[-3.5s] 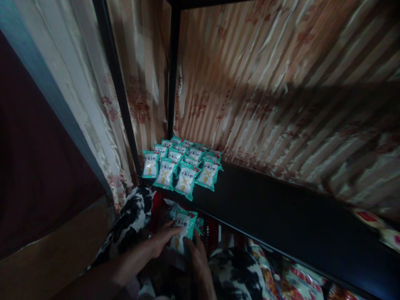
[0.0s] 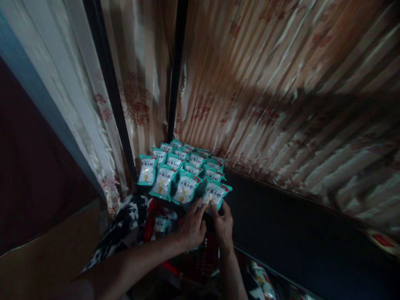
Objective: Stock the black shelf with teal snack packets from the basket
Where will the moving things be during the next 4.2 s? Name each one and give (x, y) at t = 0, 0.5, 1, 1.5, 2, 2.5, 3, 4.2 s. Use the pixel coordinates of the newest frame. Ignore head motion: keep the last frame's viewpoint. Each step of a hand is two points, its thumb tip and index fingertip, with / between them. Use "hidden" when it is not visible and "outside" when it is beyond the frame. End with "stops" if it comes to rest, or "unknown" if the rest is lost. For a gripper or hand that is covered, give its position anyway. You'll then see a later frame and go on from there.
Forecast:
left hand: (202, 223)/(207, 204) (197, 220)/(206, 206) (200, 214)/(207, 203) (199, 213)/(206, 202) (199, 214)/(207, 204) stops
right hand: (213, 201)/(217, 197) (212, 200)/(217, 194) (211, 197)/(222, 191) (211, 194)/(219, 187) (211, 193)/(220, 188) (211, 193)/(219, 188) (208, 193)/(219, 188) (223, 208)/(227, 201)

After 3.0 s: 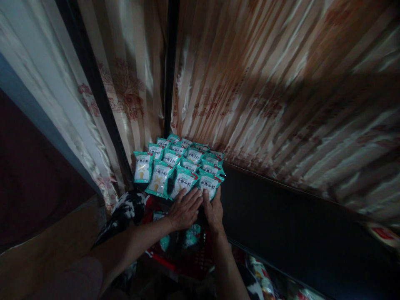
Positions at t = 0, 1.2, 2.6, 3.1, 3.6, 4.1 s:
right hand: (206, 191)/(218, 184) (221, 207)/(226, 198) (169, 237)/(166, 236) (168, 238)/(165, 237) (171, 238)/(167, 237) (176, 235)/(174, 229)

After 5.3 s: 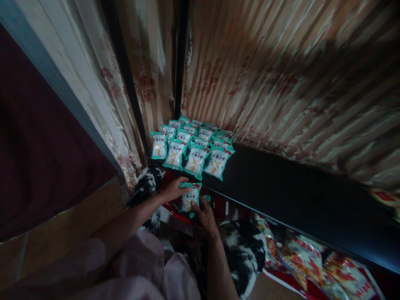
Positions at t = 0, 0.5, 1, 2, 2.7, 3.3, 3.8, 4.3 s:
teal snack packet: (190, 197) (191, 199) (188, 201) (188, 201) (187, 199) (182, 200) stops
left hand: (190, 190)/(189, 180) (191, 198)/(189, 191) (186, 195)/(185, 193) (183, 195)/(182, 195) (183, 198)/(183, 197) (182, 192)/(181, 192) (179, 193)/(182, 192) (184, 192)/(185, 189)
right hand: (193, 202)/(194, 195) (196, 202)/(195, 198) (191, 208)/(192, 196) (191, 210)/(195, 201) (189, 210)/(193, 199) (185, 210)/(183, 204) (189, 207)/(190, 199) (191, 208)/(193, 199)

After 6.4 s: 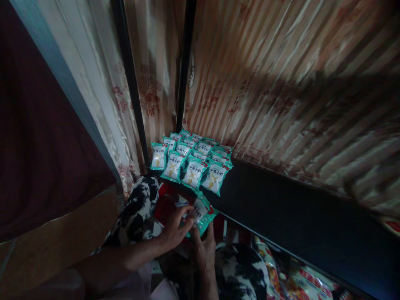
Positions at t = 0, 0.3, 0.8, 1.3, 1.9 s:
teal snack packet: (201, 216) (205, 215) (214, 210) (239, 204) (251, 193)
left hand: (193, 220)/(195, 210) (194, 220)/(193, 205) (206, 217)/(205, 207) (225, 214)/(225, 199) (241, 210)/(240, 193)

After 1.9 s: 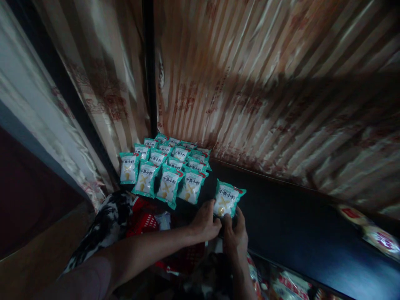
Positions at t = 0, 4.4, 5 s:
teal snack packet: (227, 200) (218, 166) (218, 166)
left hand: (218, 222)/(217, 201) (228, 182)/(228, 184) (216, 231)/(220, 221)
right hand: (227, 214)/(235, 208) (225, 180)/(229, 174) (219, 216)/(218, 205)

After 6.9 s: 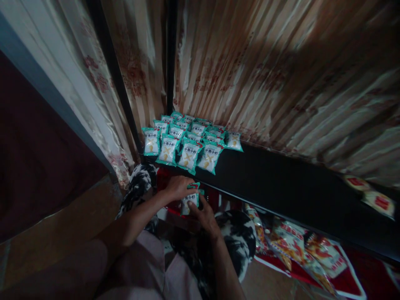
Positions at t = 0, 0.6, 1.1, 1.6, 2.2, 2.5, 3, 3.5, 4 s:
teal snack packet: (190, 199) (195, 198) (195, 197) (195, 196) (195, 194) (196, 193) (199, 193) (195, 195) (202, 195)
left hand: (197, 191)/(194, 188) (190, 191)/(187, 184) (193, 198)/(191, 192) (193, 194)/(192, 189) (190, 191)/(188, 187) (189, 191)/(187, 186) (192, 191)/(190, 185) (188, 192)/(185, 187) (194, 195)/(193, 192)
right hand: (191, 202)/(193, 193) (200, 199)/(196, 194) (199, 199)/(198, 193) (197, 202)/(198, 193) (198, 203)/(201, 192) (199, 204)/(203, 192) (201, 206)/(205, 193) (195, 207)/(200, 193) (200, 205)/(208, 194)

